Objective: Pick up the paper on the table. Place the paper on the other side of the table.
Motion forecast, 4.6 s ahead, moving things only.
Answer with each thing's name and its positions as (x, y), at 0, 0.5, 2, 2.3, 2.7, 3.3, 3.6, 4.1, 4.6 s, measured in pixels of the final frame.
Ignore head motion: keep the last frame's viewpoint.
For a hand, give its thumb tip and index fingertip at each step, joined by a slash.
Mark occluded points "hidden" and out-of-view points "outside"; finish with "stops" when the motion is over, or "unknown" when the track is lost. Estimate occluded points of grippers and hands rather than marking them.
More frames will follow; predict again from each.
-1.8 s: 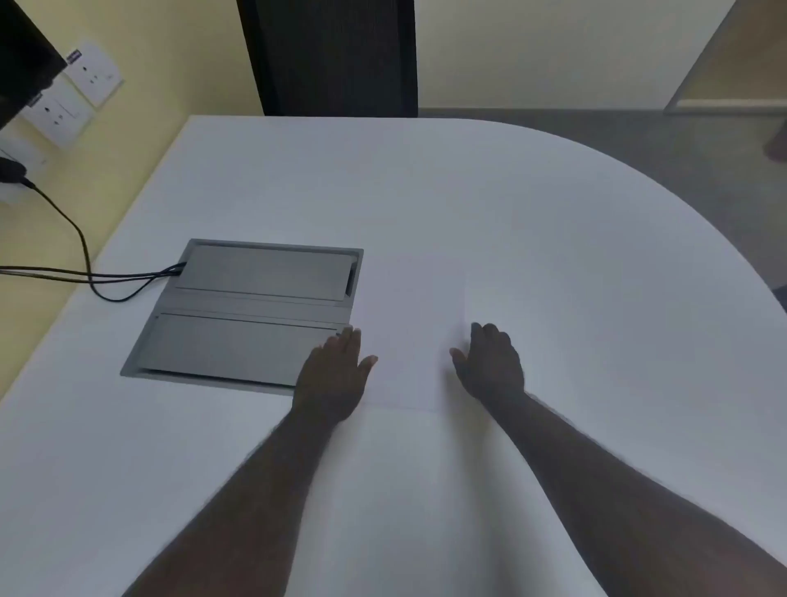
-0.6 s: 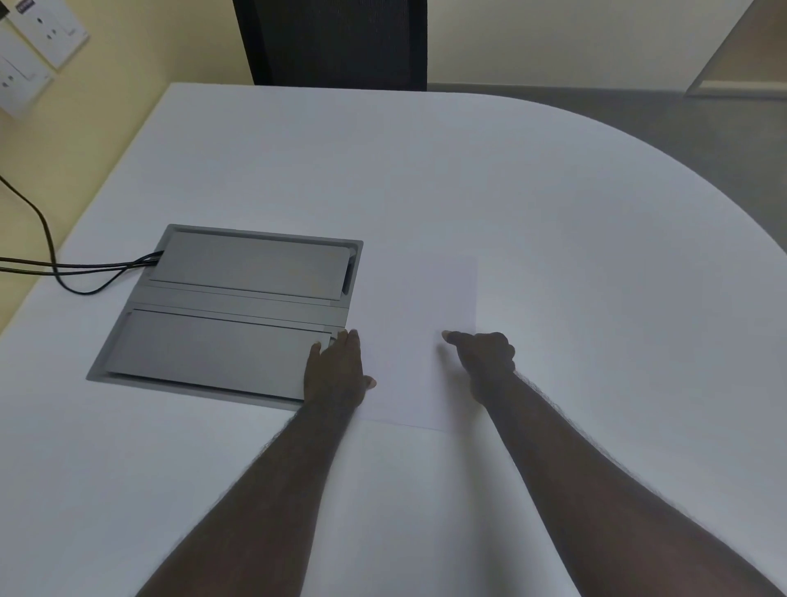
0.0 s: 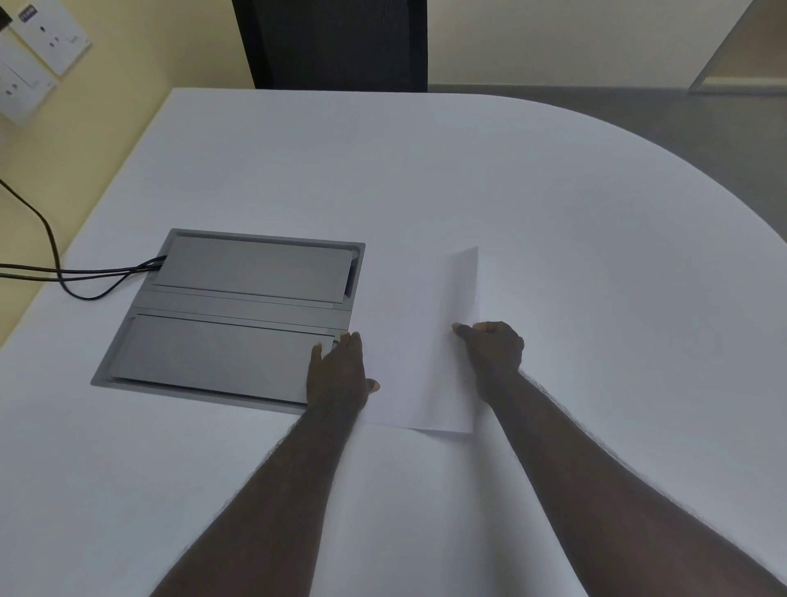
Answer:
white sheet of paper: (416, 337) (416, 335) (408, 438) (428, 519) outside hidden outside outside outside
left hand: (374, 372)/(350, 323) (376, 361)/(346, 316) (243, 418)/(257, 430) (208, 497)/(222, 529) outside unknown
right hand: (456, 323)/(470, 330) (469, 336)/(476, 350) (547, 445)/(538, 465) (598, 527)/(579, 542) outside unknown

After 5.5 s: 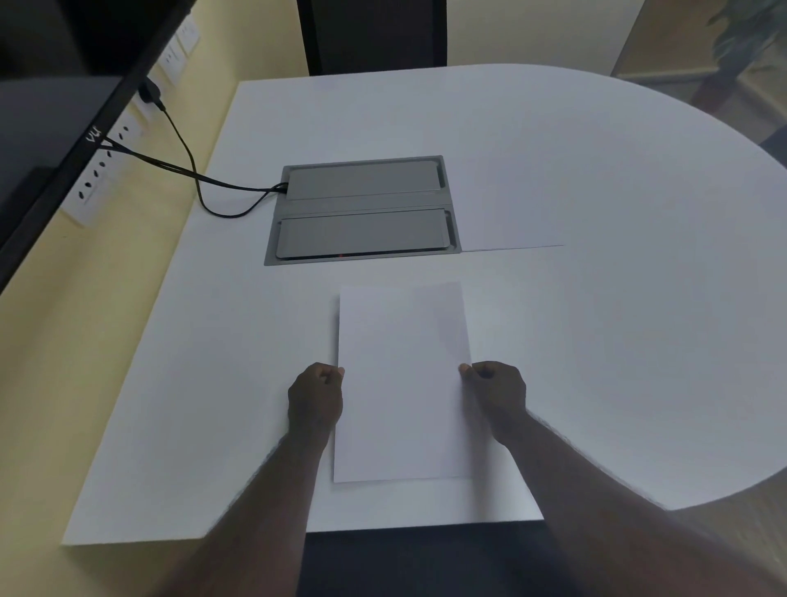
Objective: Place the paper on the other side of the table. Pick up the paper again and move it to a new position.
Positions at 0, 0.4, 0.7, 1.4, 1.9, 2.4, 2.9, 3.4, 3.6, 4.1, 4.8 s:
white sheet of paper: (405, 378) (399, 379) (399, 377) (356, 354) stops
left hand: (335, 369)/(336, 377) (333, 369)/(332, 378) (333, 367)/(328, 377) (334, 364)/(328, 377) (355, 308)/(343, 307) (459, 244)/(423, 213) (716, 205)/(623, 123) outside/(733, 77) (776, 148)/(696, 73) (613, 102)/(551, 58) (519, 170)/(479, 149)
right hand: (465, 369)/(472, 386) (458, 366)/(463, 375) (456, 364)/(468, 374) (460, 356)/(469, 376) (477, 314)/(488, 296) (614, 264)/(641, 219) outside outside outside (747, 96)/(779, 46) (593, 160)/(606, 133)

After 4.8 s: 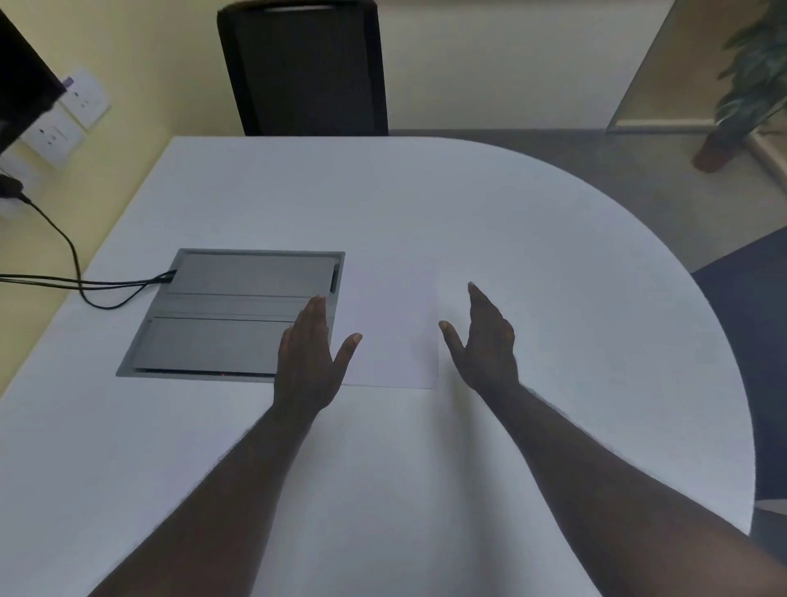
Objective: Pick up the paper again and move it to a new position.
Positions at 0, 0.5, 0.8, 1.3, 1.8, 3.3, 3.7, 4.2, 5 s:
white sheet of paper: (387, 320) (387, 320) (387, 320) (387, 320) (387, 320) (387, 312) (389, 325) (389, 321) (394, 304)
left hand: (352, 333)/(317, 299) (357, 340)/(332, 311) (362, 344)/(337, 313) (365, 355)/(340, 321) (366, 355)/(339, 320) (365, 357)/(336, 321) (365, 355)/(334, 319) (365, 355)/(333, 319) (339, 301)/(336, 307)
right hand: (446, 322)/(471, 287) (432, 329)/(450, 318) (423, 329)/(442, 324) (415, 317)/(433, 326) (413, 310)/(434, 316) (402, 297)/(407, 306) (426, 307)/(430, 303) (429, 305)/(429, 295) (436, 294)/(431, 296)

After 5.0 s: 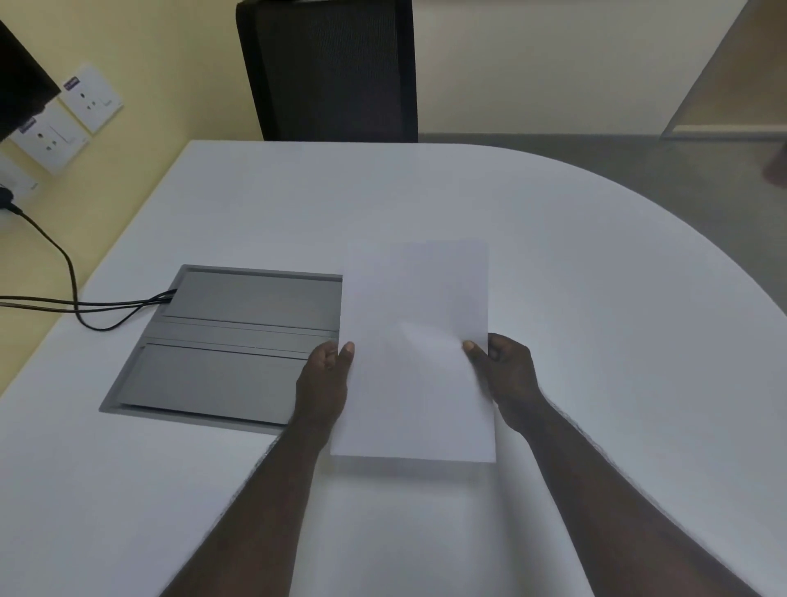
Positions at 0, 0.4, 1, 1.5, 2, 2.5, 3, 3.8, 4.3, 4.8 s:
white sheet of paper: (414, 350) (441, 356) (695, 390) outside hidden hidden hidden outside outside outside
left hand: (349, 346)/(345, 351) (361, 350)/(367, 370) (560, 357)/(563, 377) outside unknown
right hand: (467, 344)/(461, 345) (517, 351)/(514, 374) outside outside unknown

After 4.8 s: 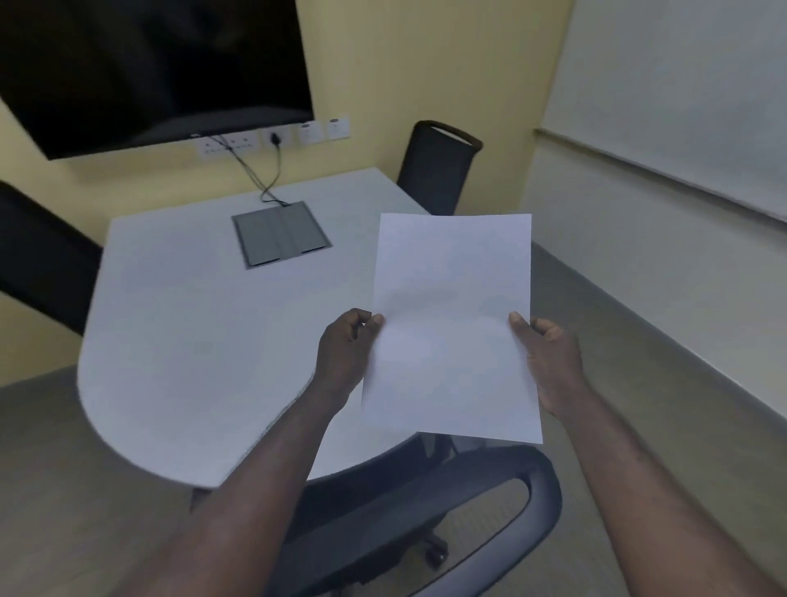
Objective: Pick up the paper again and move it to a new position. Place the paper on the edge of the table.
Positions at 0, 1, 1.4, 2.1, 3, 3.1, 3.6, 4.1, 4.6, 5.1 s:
white sheet of paper: (453, 322) (337, 338) (333, 363) (333, 387) stops
left hand: (378, 315)/(382, 331) (286, 345)/(288, 359) (288, 371)/(289, 383) (290, 396)/(282, 409) (288, 397)/(280, 411) (288, 397)/(280, 411) (289, 395)/(280, 410) (298, 356)/(294, 373) (362, 304)/(344, 284) (497, 290)/(462, 262)
right hand: (506, 313)/(504, 326) (372, 319)/(386, 339) (365, 340)/(377, 352) (361, 363)/(374, 369) (360, 363)/(374, 369) (360, 363)/(373, 369) (359, 359)/(374, 367) (361, 321)/(371, 314) (431, 292)/(438, 266) (563, 286)/(574, 253)

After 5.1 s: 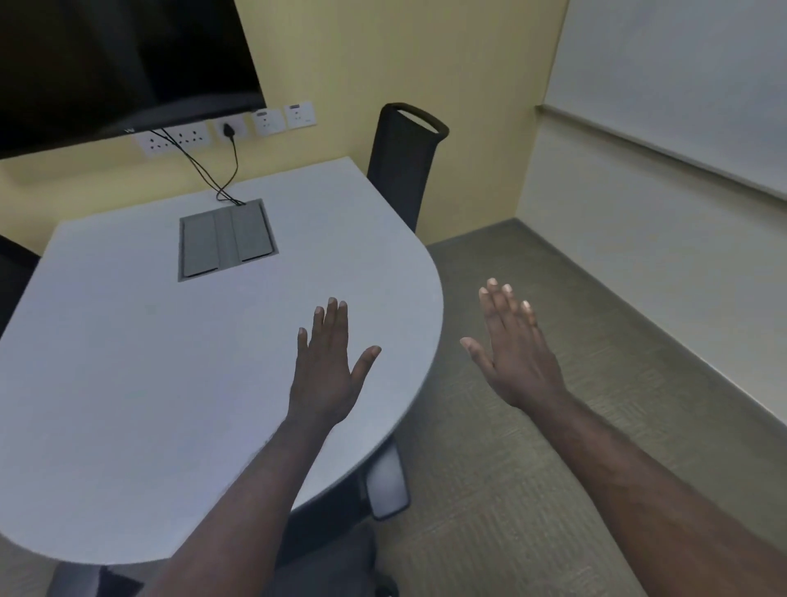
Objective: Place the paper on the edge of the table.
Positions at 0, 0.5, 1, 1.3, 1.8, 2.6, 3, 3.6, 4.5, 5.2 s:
left hand: (371, 347)/(337, 305) (460, 323)/(425, 282) (455, 271)/(425, 243) (437, 249)/(413, 229) (415, 228)/(391, 213) (347, 233)/(319, 229) (322, 239)/(294, 241) (290, 257)/(264, 265) (235, 300)/(225, 319) (218, 294)/(231, 310)
right hand: (468, 337)/(489, 290) (571, 314)/(588, 265) (535, 266)/(548, 231) (514, 246)/(525, 216) (479, 212)/(481, 188) (379, 198)/(369, 188) (339, 203)/(327, 197) (291, 238)/(276, 230) (244, 276)/(226, 272) (245, 277)/(229, 273)

